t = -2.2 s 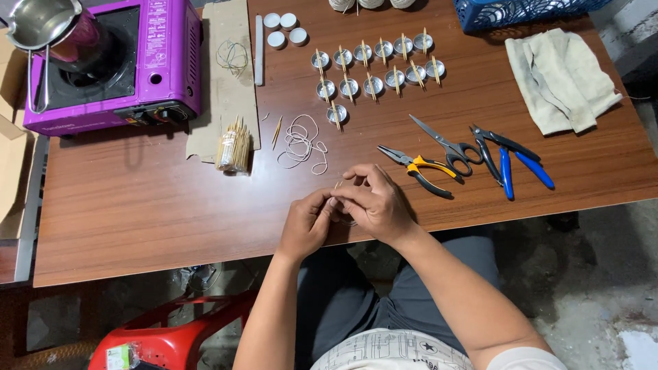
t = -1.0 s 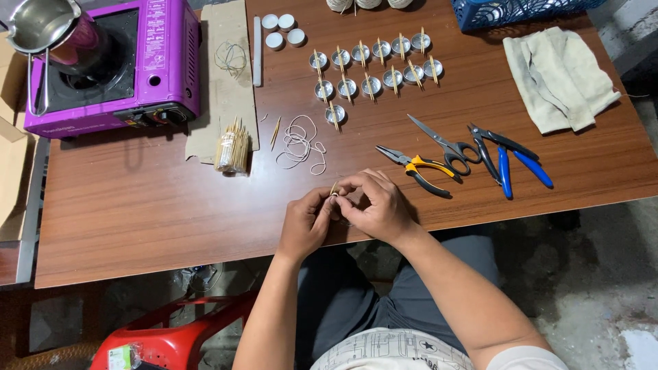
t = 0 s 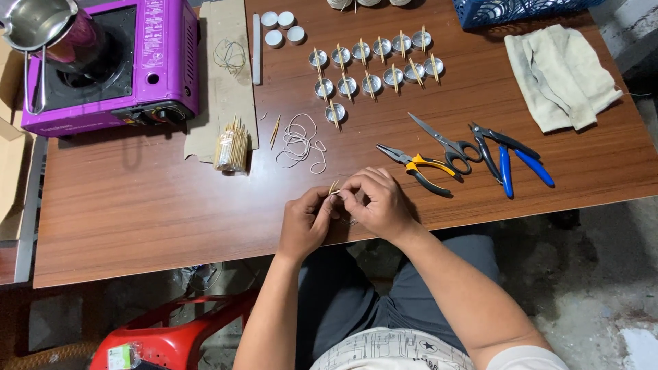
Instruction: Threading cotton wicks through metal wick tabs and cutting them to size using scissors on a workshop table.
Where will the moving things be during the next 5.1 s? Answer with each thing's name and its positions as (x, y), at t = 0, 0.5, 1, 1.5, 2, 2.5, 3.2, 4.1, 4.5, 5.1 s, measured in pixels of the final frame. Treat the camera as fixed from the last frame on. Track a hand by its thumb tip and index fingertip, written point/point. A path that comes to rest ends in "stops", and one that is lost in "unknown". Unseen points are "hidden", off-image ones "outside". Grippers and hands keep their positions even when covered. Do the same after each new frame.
wooden toothpick holder with short cotton wick: (333, 189) (339, 193) (337, 192) (339, 192) (341, 195) (341, 196) (343, 194) (345, 195) (342, 194) (338, 193)
right hand: (342, 192)/(343, 193) (350, 179)/(354, 183) (340, 191)/(346, 194) (347, 189)/(349, 193) (349, 193)/(355, 201) (350, 192)/(358, 203) (348, 195)/(353, 202) (350, 194)/(354, 190) (347, 192)/(344, 192) (344, 190)/(335, 187)

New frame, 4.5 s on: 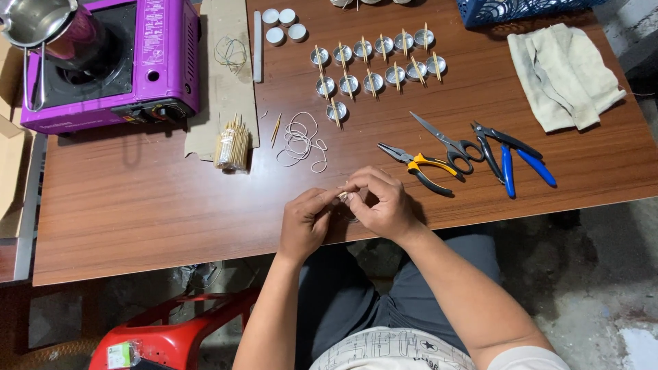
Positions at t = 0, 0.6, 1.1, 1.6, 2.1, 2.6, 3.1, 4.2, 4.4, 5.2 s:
left hand: (334, 200)/(346, 189) (335, 198)/(342, 192) (336, 199)/(340, 195) stops

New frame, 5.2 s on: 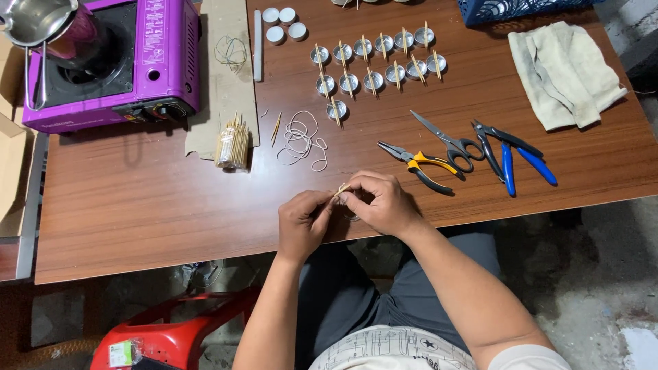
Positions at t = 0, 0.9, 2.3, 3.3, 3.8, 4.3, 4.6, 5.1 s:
wooden toothpick holder with short cotton wick: (339, 191) (325, 182) (356, 100) (355, 105) stops
left hand: (334, 198)/(337, 196) (322, 190)/(325, 188) (349, 113)/(348, 105) (349, 113)/(351, 107) (350, 115)/(353, 109) stops
right hand: (342, 193)/(341, 194) (362, 169)/(355, 166) (370, 103)/(369, 99) (369, 108)/(357, 98) (363, 109)/(357, 99) (363, 109)/(360, 103) (363, 109)/(359, 104) (361, 114)/(356, 106)

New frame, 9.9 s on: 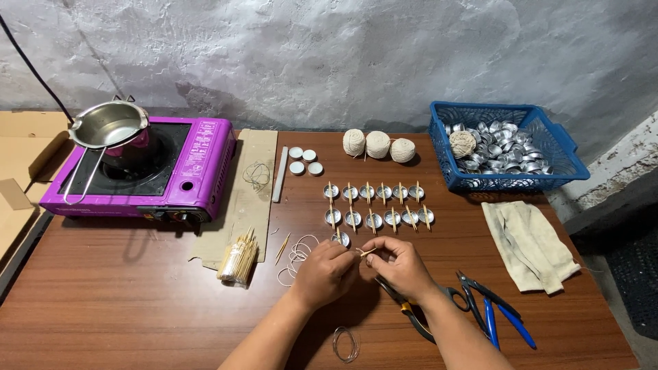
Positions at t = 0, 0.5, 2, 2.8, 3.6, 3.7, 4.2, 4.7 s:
left hand: (357, 260)/(354, 264) (357, 259)/(355, 260) (357, 257)/(360, 256) (359, 254)/(363, 253) (361, 258)/(362, 260) (359, 258)/(360, 260) (355, 259)/(356, 260) (353, 261)/(353, 261)
right hand: (367, 258)/(362, 251) (366, 257)/(362, 251) (373, 253)/(373, 260) (375, 251)/(368, 235) (369, 254)/(366, 246) (367, 254)/(366, 247) (365, 253)/(362, 255) (365, 257)/(366, 246)

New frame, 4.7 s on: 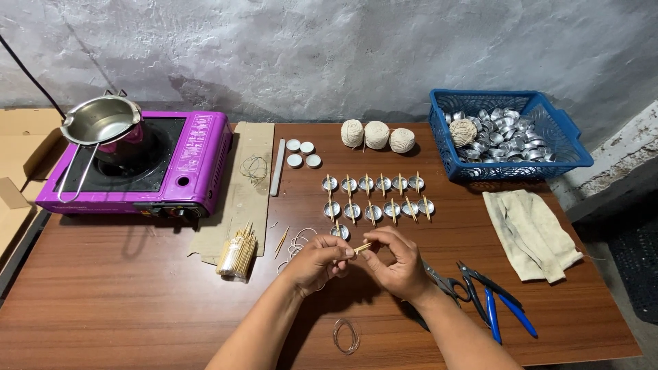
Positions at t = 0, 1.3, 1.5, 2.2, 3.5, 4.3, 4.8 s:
left hand: (351, 253)/(351, 254) (353, 256)/(351, 255) (353, 257)/(352, 256) (352, 254)/(351, 254) (359, 245)/(357, 238) (352, 235)/(354, 230) (355, 238)/(356, 236)
right hand: (362, 250)/(363, 238) (364, 249)/(360, 249) (363, 249)/(360, 249) (362, 249)/(359, 240) (372, 236)/(367, 228) stops

